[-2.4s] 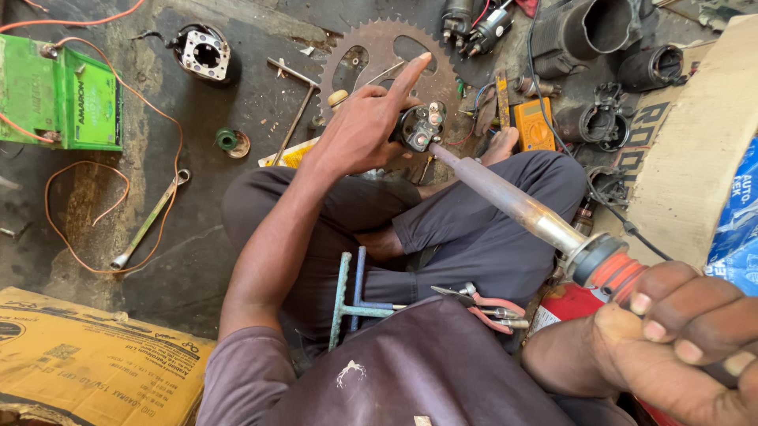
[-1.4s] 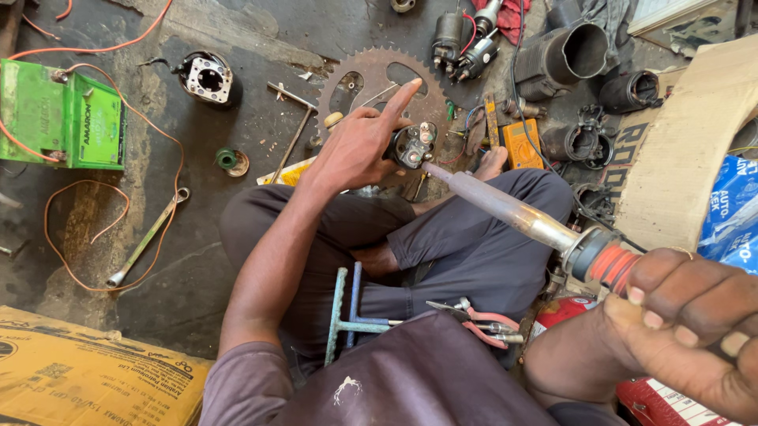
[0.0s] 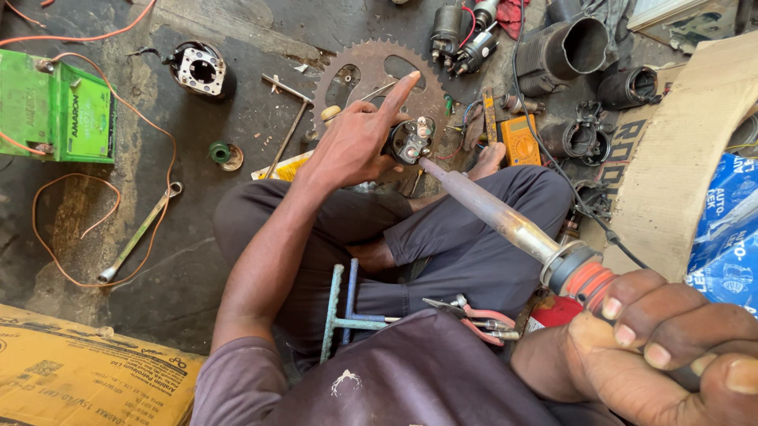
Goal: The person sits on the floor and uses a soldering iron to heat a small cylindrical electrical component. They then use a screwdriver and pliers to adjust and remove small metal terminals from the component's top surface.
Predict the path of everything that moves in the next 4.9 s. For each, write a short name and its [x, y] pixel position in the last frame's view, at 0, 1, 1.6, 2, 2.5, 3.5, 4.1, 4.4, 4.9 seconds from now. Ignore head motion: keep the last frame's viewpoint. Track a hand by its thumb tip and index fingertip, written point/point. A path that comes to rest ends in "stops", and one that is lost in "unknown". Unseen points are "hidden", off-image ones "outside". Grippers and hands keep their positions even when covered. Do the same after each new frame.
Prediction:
soldering iron with orange handle: [552, 254] [559, 246] [559, 240] [555, 235] [568, 230] [576, 225] [573, 229] [577, 218] [565, 226]
left hand: [392, 163]/[409, 72] [352, 129]/[357, 73] [340, 153]/[341, 149] [386, 174]/[380, 111] [404, 175]/[416, 116] stops
right hand: [732, 372]/[698, 364] [750, 333]/[713, 334] [748, 329]/[711, 331] [699, 319]/[696, 317] outside/[711, 321] outside/[713, 308] [663, 287]/[708, 313] [661, 278]/[662, 290] [738, 338]/[718, 328]

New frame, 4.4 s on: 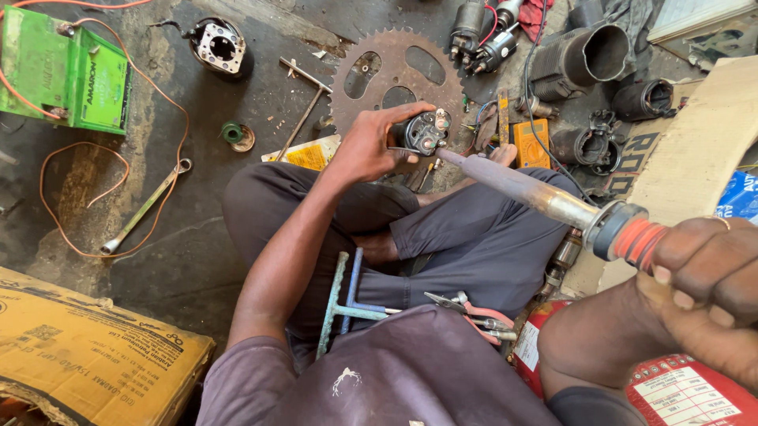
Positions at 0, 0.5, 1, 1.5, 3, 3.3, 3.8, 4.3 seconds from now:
right hand: [663, 282]/[663, 294] [737, 338]/[717, 330] [678, 302]/[705, 314] [636, 278]/[689, 305] [625, 276]/[669, 323] [641, 261]/[691, 307] [683, 269]/[725, 298] [659, 253]/[694, 299]

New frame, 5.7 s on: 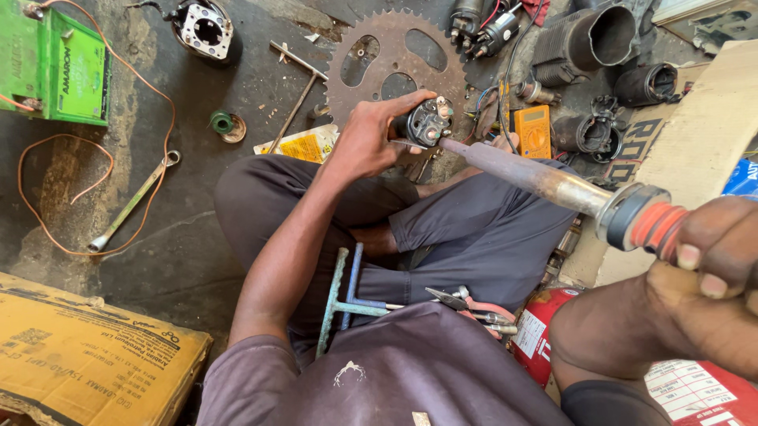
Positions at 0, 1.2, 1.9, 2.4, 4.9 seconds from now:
soldering iron with orange handle: [596, 202] [599, 220] [597, 220] [604, 202] hidden
black cylindrical solenoid: [425, 123] [422, 122] [425, 121] [425, 122] [442, 114]
right hand: [632, 254]/[673, 298] [726, 308]/[741, 314] [630, 281]/[656, 305] [669, 254]/[690, 271] unknown

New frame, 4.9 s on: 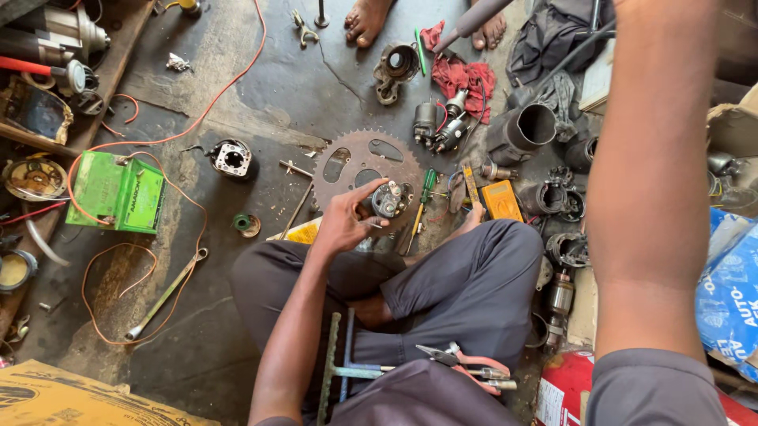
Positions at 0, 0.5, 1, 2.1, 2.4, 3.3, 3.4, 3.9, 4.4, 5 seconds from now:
screwdriver with yellowish handle: hidden hidden hidden [369, 283] [394, 304] [444, 286] [439, 289] [427, 308] [437, 290] [443, 193]
left hand: [389, 227]/[384, 180] [386, 226]/[380, 176] [385, 231]/[381, 181] [372, 247]/[381, 225] [400, 273]/[406, 241] [385, 312]/[383, 284] [388, 329]/[386, 301] [398, 332]/[392, 302] [397, 236]/[349, 180] [394, 240]/[382, 201]

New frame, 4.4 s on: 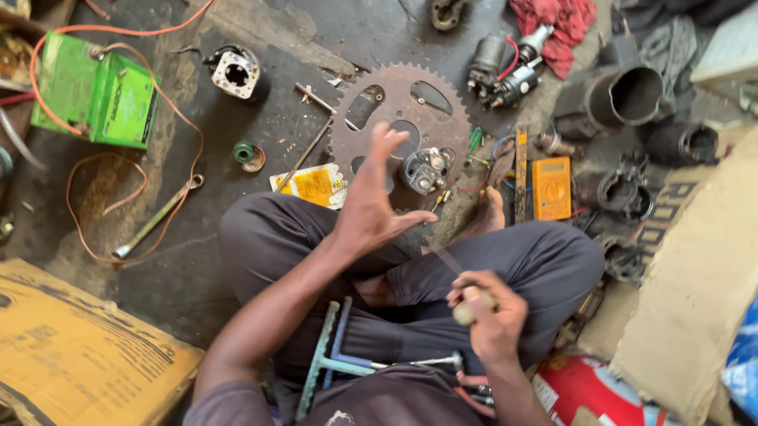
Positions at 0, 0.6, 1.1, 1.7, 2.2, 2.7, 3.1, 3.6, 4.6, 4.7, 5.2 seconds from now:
black cylindrical solenoid: [424, 170] [421, 189] stops
screwdriver with yellowish handle: [463, 284] [505, 178] [499, 183] [499, 182] [478, 182] [476, 170] [474, 168] [481, 168] [498, 160] [498, 174] [478, 216]
small flat metal terminal link: hidden [441, 182] [441, 182] [441, 182] [439, 182] [438, 181] [440, 180] [447, 179] [450, 198] [449, 197] [456, 171]
left hand: [433, 217]/[391, 136] [428, 216]/[425, 167] [428, 215]/[431, 167] [428, 213]/[429, 166] [432, 212]/[427, 164] [429, 222]/[426, 156] [425, 184]/[433, 160] [437, 193]/[450, 162] [404, 177]/[408, 151] [372, 179]/[375, 158] [327, 177]/[328, 163]
right hand: [470, 288]/[463, 274] [514, 178]/[507, 172] [507, 187]/[501, 180] [506, 185]/[499, 178] [479, 187]/[470, 180] [468, 179]/[467, 170] [475, 178]/[469, 167] [474, 178]/[468, 170] [480, 178]/[487, 169] [473, 192]/[483, 182] [461, 200]/[462, 196]

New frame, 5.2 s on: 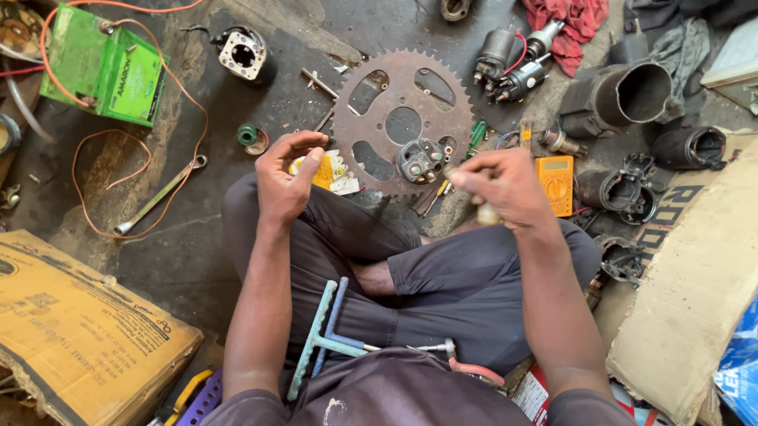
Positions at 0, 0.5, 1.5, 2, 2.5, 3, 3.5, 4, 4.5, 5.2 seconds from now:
black cylindrical solenoid: [419, 161] [419, 161] [419, 161] [421, 164] [424, 167] [426, 170] [424, 162] [430, 151] [430, 160] [432, 142]
screwdriver with yellowish handle: [474, 193] [473, 151] [491, 147] [445, 134] [438, 142] [475, 157] [472, 182] [451, 199] [442, 183] [442, 183]
pliers with pink handles: [469, 369] [469, 369] [469, 369] [469, 369] [469, 369] [469, 369] [469, 369] [469, 369] [455, 376] [480, 327]
small flat metal terminal link: [451, 146] [459, 121] stops
left hand: [318, 151]/[320, 137] [321, 152]/[321, 142] [420, 203]/[410, 129] [421, 191]/[415, 129] [417, 188]/[415, 131] [412, 192]/[417, 141] [420, 185]/[411, 132] [424, 184]/[424, 124] [421, 187]/[435, 133] [435, 171]/[421, 116]
right hand: [456, 176]/[458, 173] [468, 132]/[468, 123] [479, 138]/[488, 126] [457, 149]/[466, 142] [450, 150]/[462, 148] [491, 132]/[492, 139] [483, 179]/[484, 172] [466, 201]/[473, 186] [484, 388]/[477, 370] [499, 376]/[480, 358]

